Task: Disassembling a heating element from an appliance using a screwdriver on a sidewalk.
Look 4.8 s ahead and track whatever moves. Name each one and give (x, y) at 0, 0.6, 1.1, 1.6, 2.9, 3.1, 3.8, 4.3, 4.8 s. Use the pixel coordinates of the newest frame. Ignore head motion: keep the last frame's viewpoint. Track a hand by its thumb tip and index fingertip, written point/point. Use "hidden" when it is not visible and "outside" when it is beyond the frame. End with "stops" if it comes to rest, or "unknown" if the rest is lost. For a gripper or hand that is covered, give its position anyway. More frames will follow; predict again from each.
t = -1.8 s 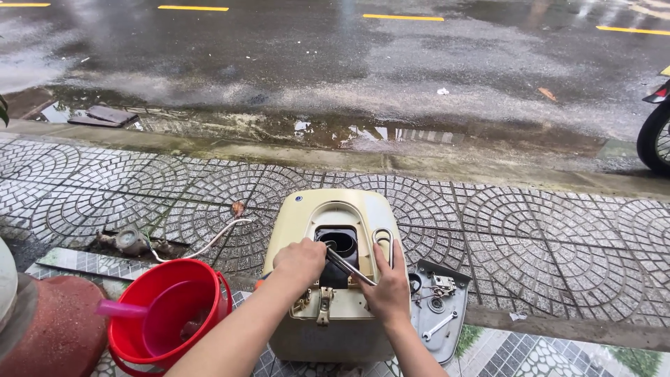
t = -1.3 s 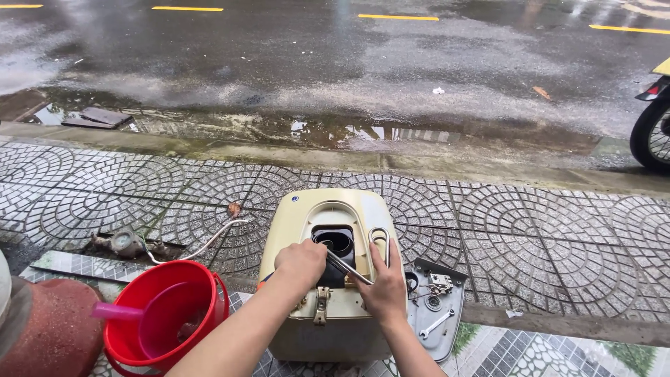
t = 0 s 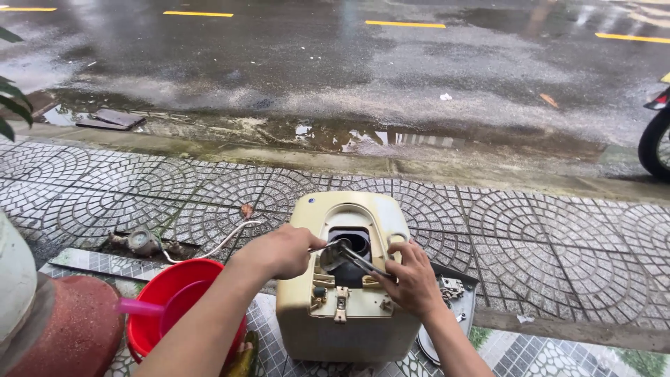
blue and orange screwdriver: (288, 259) (302, 255) (313, 271) (317, 267) (320, 272) (322, 271) (327, 267) (325, 266) (316, 250)
left hand: (291, 252)/(324, 241) (298, 257)/(339, 235) (324, 269)/(341, 253) (329, 270)/(343, 249) (325, 270)/(352, 250) (328, 270)/(352, 250) (336, 263)/(350, 251) (339, 265)/(349, 254) (332, 241)/(356, 230)
right hand: (373, 277)/(389, 275) (389, 243)/(391, 253) (389, 243)/(394, 257) (399, 251)/(394, 267) (379, 256)/(376, 267) stops

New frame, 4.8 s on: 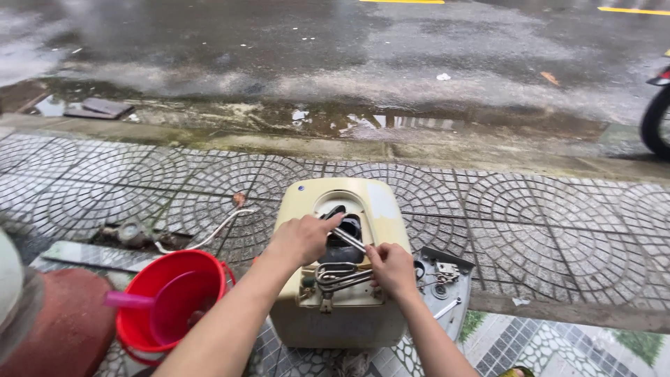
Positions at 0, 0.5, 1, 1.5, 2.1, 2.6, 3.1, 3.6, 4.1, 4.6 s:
metal heating element: (353, 253) (348, 247) (351, 242) (349, 254) (346, 243) (350, 255) (359, 246) (366, 242) stops
blue and orange screwdriver: (299, 240) (257, 228) (256, 230) (276, 234) (267, 232) (263, 230) (265, 230) (264, 232) (265, 235) (269, 235)
left hand: (316, 230)/(342, 218) (277, 222)/(309, 201) (278, 226)/(308, 209) (296, 230)/(321, 218) (288, 228)/(311, 218) (283, 229)/(308, 217) (284, 229)/(307, 220) (280, 232)/(309, 220) (286, 236)/(305, 232) (293, 235)/(311, 232)
right hand: (366, 245)/(368, 258) (357, 237)/(369, 252) (365, 261)/(366, 269) (348, 280)/(364, 282) (350, 258)/(365, 268) (350, 268)/(360, 281) (371, 268)/(364, 269) (318, 314)/(324, 280) (330, 311)/(330, 293) (394, 249)/(399, 251)

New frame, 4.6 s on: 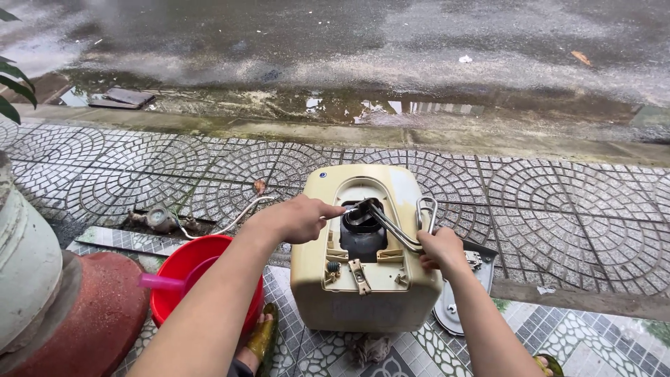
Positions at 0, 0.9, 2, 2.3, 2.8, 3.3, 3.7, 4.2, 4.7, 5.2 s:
blue and orange screwdriver: (299, 221) (318, 231) (327, 240) (329, 240) (328, 242) (320, 231) (322, 225) stops
left hand: (323, 221)/(339, 218) (331, 232)/(351, 222) (343, 246)/(359, 228) (344, 249)/(356, 224) (344, 243)/(358, 224) (332, 220)/(340, 217) (333, 218)/(340, 219) (339, 216)/(341, 220) (341, 220)/(348, 219) (343, 219)/(349, 221)
right hand: (420, 237)/(424, 239) (404, 238)/(418, 221) stops

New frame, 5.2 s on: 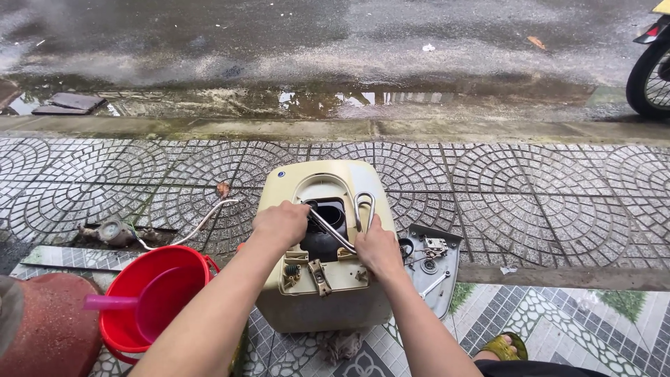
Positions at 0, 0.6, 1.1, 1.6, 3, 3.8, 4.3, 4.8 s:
metal heating element: (343, 234) (342, 234) (344, 234) (342, 235) (340, 236) (340, 236) (344, 229) (397, 203)
blue and orange screwdriver: (278, 227) (279, 228) (280, 227) (291, 236) (291, 243) (291, 252) (274, 236) (248, 242)
left hand: (298, 220)/(306, 221) (292, 218)/(297, 221) (296, 218)/(297, 221) (301, 224)/(304, 222) (301, 251)/(311, 215) (300, 246)/(305, 243) (288, 237)/(303, 228) (275, 225)/(306, 210)
right hand: (362, 236)/(373, 221) (362, 235)/(373, 221) (363, 235)/(373, 220) (362, 236)/(372, 221) (360, 238)/(371, 222) (358, 239)/(369, 224) (366, 237)/(369, 225) (387, 240)/(386, 231)

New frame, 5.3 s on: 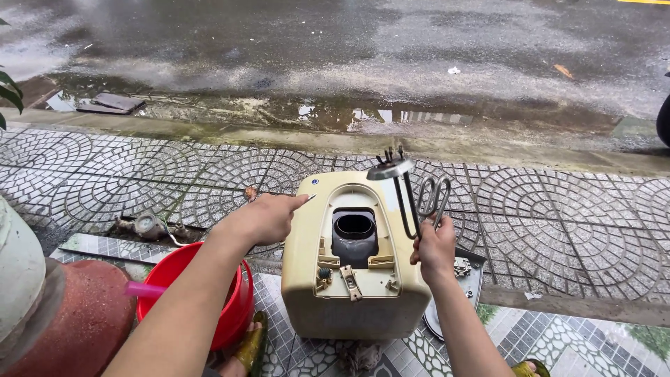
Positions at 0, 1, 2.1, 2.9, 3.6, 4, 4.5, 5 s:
metal heating element: (412, 201) (401, 236) (377, 243) (370, 240) stops
blue and orange screwdriver: (267, 222) (315, 238) (290, 260) (296, 265) (297, 267) (293, 268) (297, 269) (300, 268)
left hand: (288, 211)/(304, 200) (357, 224)/(347, 232) (314, 253)/(329, 252) (320, 257)/(329, 261) (324, 257)/(323, 265) (320, 259)/(319, 266) (319, 263)/(328, 263) (317, 271)/(335, 261)
right hand: (425, 225)/(426, 219) (385, 245)/(363, 258) (386, 233)/(393, 245) (378, 233)/(388, 243) stops

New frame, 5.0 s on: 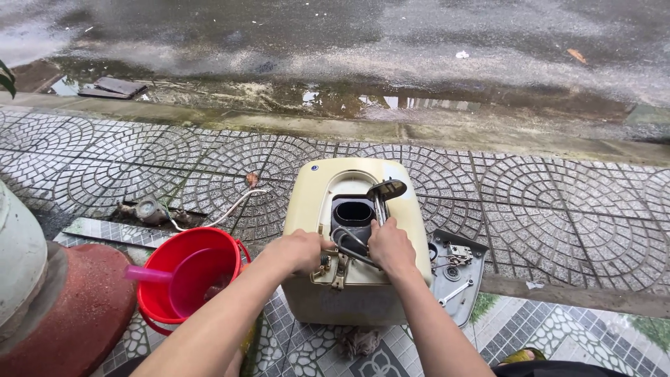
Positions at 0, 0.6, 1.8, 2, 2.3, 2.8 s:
metal heating element: (368, 225) (367, 225) (415, 225) (444, 228) (451, 228) (442, 226)
blue and orange screwdriver: (295, 256) (297, 262) (287, 249) (310, 247) (339, 242) (352, 235)
left hand: (312, 259)/(331, 248) (324, 261)/(336, 257) (302, 241)/(315, 225) (328, 246)/(325, 236) (352, 244)/(341, 228) (335, 197)/(337, 184)
right hand: (376, 221)/(385, 232) (374, 222)/(385, 232) (422, 216)/(403, 217) (437, 227)/(418, 217) (445, 222)/(422, 218) (436, 220)/(413, 219)

